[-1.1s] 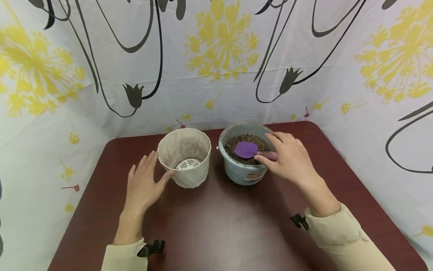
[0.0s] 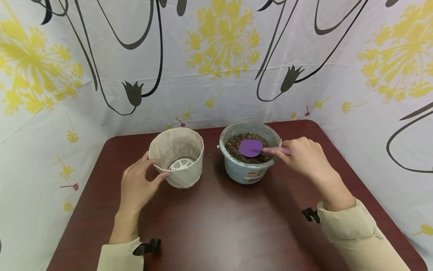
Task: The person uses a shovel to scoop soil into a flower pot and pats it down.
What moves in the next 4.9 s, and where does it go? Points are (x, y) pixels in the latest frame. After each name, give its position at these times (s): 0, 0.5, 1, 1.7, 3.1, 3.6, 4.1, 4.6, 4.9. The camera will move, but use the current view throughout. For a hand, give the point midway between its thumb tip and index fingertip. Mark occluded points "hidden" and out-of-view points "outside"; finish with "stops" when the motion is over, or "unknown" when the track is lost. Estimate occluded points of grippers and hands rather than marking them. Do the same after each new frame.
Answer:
purple shovel with pink handle: (261, 149) (271, 140) (276, 132) (273, 141) (263, 153) (265, 152) (272, 149) (274, 150) (271, 145)
white flower pot: (177, 157) (169, 158) stops
left hand: (167, 169) (159, 171) (158, 168) (163, 162) (234, 154) (235, 154) (236, 155) (236, 155) (230, 150)
right hand: (284, 155) (294, 145) (301, 136) (286, 146) (274, 157) (276, 154) (284, 152) (286, 152) (283, 147)

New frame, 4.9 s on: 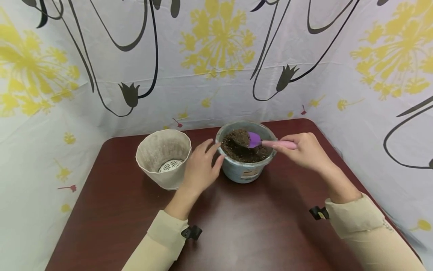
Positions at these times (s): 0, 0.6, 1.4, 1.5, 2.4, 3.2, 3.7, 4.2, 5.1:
purple shovel with pink handle: (259, 142) (242, 136) (195, 141) (190, 142) (193, 136) (255, 132) (270, 133) (265, 140) (265, 145)
left hand: (226, 149) (182, 147) (151, 164) (152, 165) (163, 161) (219, 155) (229, 155) stops
right hand: (278, 145) (260, 139) (213, 142) (208, 144) (214, 142) (275, 134) (284, 135) (281, 147) (279, 150)

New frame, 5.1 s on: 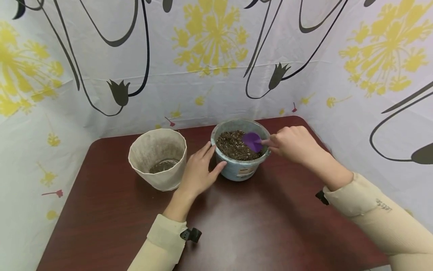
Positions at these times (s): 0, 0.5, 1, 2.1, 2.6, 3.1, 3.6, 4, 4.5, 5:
purple shovel with pink handle: (260, 142) (253, 148) (252, 147) (256, 140) (248, 134) (224, 132) (193, 139) (184, 144) stops
left hand: (224, 153) (224, 154) (223, 152) (222, 152) (204, 145) (178, 146) (151, 154) (143, 162) stops
right hand: (274, 147) (263, 149) (264, 147) (272, 140) (263, 132) (239, 130) (206, 138) (198, 145) stops

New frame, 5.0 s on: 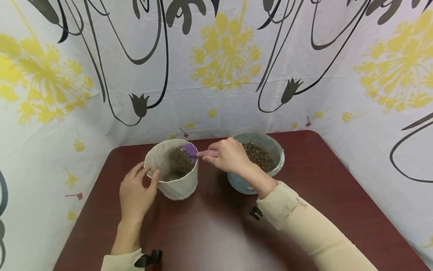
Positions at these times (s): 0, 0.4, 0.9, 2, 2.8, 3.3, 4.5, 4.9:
purple shovel with pink handle: (196, 154) (192, 150) (213, 138) (257, 154) (278, 145) (270, 155) (262, 162) (265, 158)
left hand: (158, 170) (157, 170) (164, 168) (234, 163) stops
right hand: (210, 157) (210, 155) (229, 142) (274, 156) (299, 154) (285, 160) (274, 161) (279, 156)

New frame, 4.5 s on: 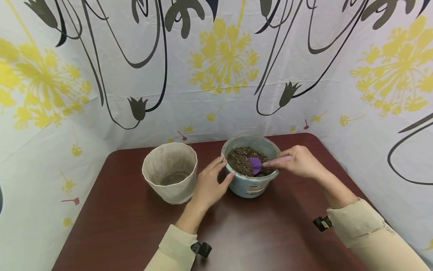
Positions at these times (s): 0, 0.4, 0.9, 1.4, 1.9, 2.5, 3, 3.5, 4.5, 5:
purple shovel with pink handle: (261, 165) (264, 161) (265, 159) (265, 157) (256, 150) (226, 149) (200, 153) (193, 153) (225, 145) (252, 144)
left hand: (234, 167) (234, 166) (233, 164) (233, 165) (222, 158) (192, 161) (163, 171) (157, 177) (189, 171) (221, 170)
right hand: (273, 164) (277, 159) (282, 158) (283, 156) (272, 149) (243, 146) (214, 154) (211, 158) (244, 150) (272, 149)

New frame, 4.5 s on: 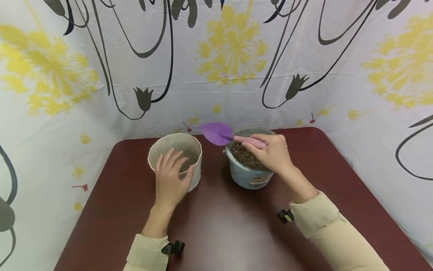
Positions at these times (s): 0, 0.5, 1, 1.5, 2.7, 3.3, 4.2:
purple shovel with pink handle: (231, 137) (258, 137) (260, 159) (277, 152) (263, 157) (262, 154) (273, 152)
left hand: (194, 162) (226, 162) (239, 165) (239, 165) (241, 156) stops
right hand: (249, 142) (277, 142) (276, 159) (294, 153) (276, 156) (274, 153) (289, 151)

